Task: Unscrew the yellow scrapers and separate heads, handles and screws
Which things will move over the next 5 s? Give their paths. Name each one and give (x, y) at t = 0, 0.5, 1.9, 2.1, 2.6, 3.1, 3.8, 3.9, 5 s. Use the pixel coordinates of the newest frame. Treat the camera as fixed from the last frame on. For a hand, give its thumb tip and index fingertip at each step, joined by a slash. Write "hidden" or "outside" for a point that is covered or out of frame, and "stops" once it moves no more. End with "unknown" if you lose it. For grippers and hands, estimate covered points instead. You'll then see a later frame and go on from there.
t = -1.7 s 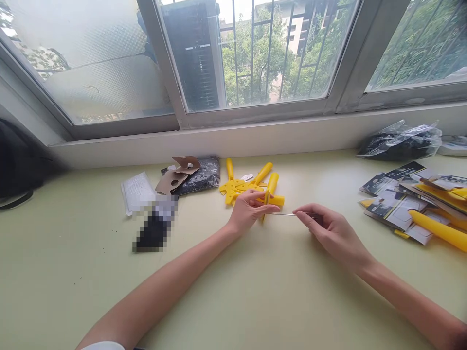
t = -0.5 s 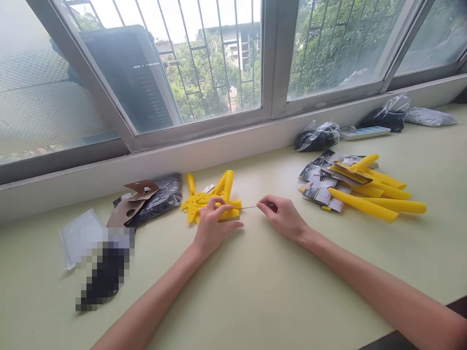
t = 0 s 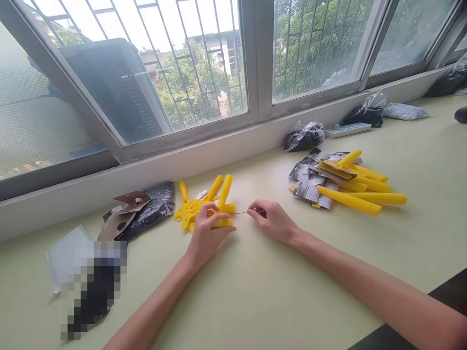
small screwdriver: (247, 212) (247, 213) hidden (302, 203) (257, 235) (257, 229) hidden hidden (240, 224)
yellow long-handled scraper: (344, 199) (344, 199) (334, 199) (318, 206) (271, 235) (252, 222) (244, 219) (243, 220) (230, 210)
printed cardboard sleeve: (311, 192) (311, 192) (306, 192) (290, 199) (244, 237) (242, 233) (276, 139) (243, 131) (142, 210)
left hand: (234, 227)/(232, 220) (226, 216)/(227, 214) (225, 220)/(228, 214) (228, 223)/(232, 217) (238, 227)/(246, 226) (234, 223)/(230, 221) (229, 219)/(223, 219) (229, 220)/(224, 219) (230, 222)/(221, 208)
right hand: (249, 210)/(249, 216) (249, 212)/(249, 219) (314, 195)/(326, 196) (297, 206)/(305, 209) (251, 241)/(260, 237) (256, 236)/(256, 232) (272, 158)/(285, 174) (239, 151)/(245, 166) (245, 229)/(233, 224)

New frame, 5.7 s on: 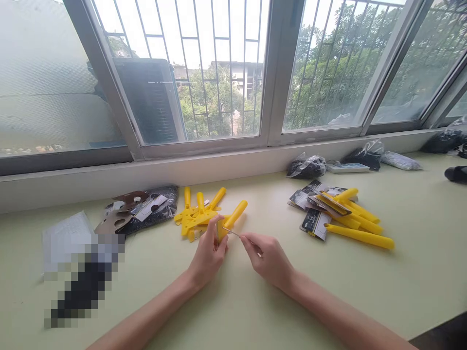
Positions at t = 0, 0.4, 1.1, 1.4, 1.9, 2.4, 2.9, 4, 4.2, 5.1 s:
small screwdriver: (243, 238) (243, 234) (244, 235) (243, 232) (245, 230) (247, 229) (247, 229) (247, 228) (247, 229) (206, 305)
right hand: (244, 240)/(243, 250) (248, 235)/(250, 247) (242, 235)/(247, 248) (246, 233)/(241, 238) (248, 230)/(251, 242) (252, 225)/(252, 239) (250, 228)/(255, 240) (250, 226)/(250, 236) (250, 226)/(253, 239) (240, 243)/(239, 242)

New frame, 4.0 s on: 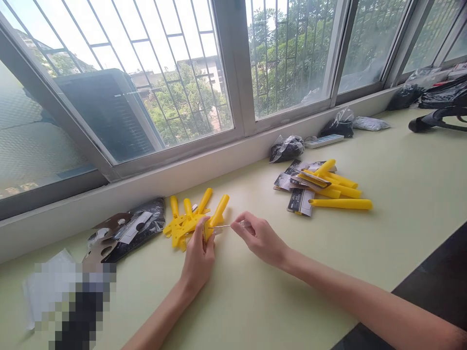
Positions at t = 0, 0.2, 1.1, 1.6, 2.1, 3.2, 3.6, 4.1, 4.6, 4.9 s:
small screwdriver: (232, 226) (233, 227) (207, 312) (173, 346) (211, 230) (215, 219) (196, 214) (196, 210) stops
yellow long-handled scraper: (217, 217) (217, 217) (218, 220) (217, 221) (216, 224) (218, 227) (211, 226) stops
right hand: (235, 223)/(239, 232) (235, 223)/(241, 234) (231, 241)/(231, 241) outside/(182, 336) (212, 242)/(207, 235) (219, 222)/(207, 213) (189, 202)/(181, 200) (188, 197)/(178, 199) (180, 202)/(188, 199) (188, 196)/(179, 195)

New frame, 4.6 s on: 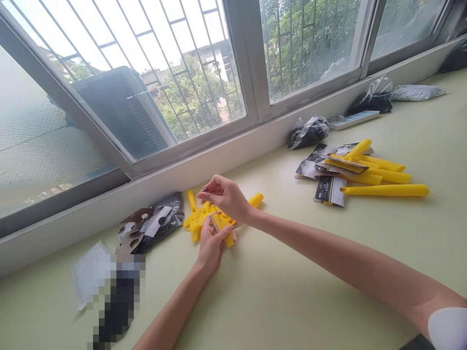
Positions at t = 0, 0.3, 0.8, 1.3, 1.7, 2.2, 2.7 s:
right hand: (197, 195)/(205, 192) (204, 189)/(195, 188) (204, 191)/(198, 191) (202, 195)/(195, 190) (203, 196)/(192, 199) (216, 198)/(202, 205) (199, 194)/(207, 193)

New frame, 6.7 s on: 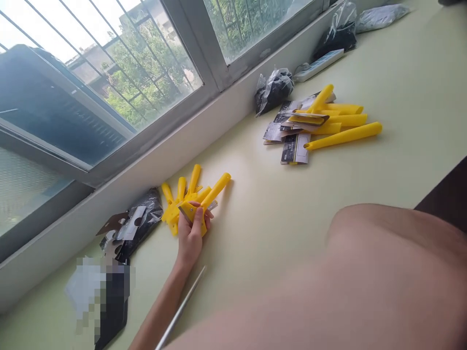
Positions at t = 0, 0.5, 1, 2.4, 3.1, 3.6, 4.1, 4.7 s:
small screwdriver: hidden (134, 212) (159, 218) (170, 214) (169, 199) (175, 197) (182, 203) hidden
yellow long-handled scraper: hidden (207, 211) (214, 209) (215, 210) (214, 209) (212, 211) (211, 212) (206, 223)

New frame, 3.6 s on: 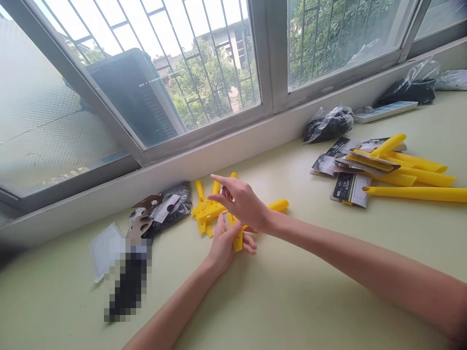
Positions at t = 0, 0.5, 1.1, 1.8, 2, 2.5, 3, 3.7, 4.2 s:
yellow long-handled scraper: (251, 223) (249, 223) (241, 232) (247, 226) (248, 227) stops
left hand: (245, 220)/(238, 214) (245, 219)/(238, 214) (246, 223)/(241, 216) (246, 224)/(241, 220) (247, 223)/(243, 225) (246, 225)/(247, 223) (247, 221)/(243, 220) (247, 224)/(245, 228) (249, 224)/(245, 221)
right hand: (210, 195)/(210, 180) (226, 189)/(231, 198) (237, 202)/(231, 202) (225, 202)/(229, 203) (234, 203)/(229, 198) (229, 209)/(225, 200) (232, 206)/(231, 207) (229, 208)/(226, 198) (226, 200)/(228, 205)

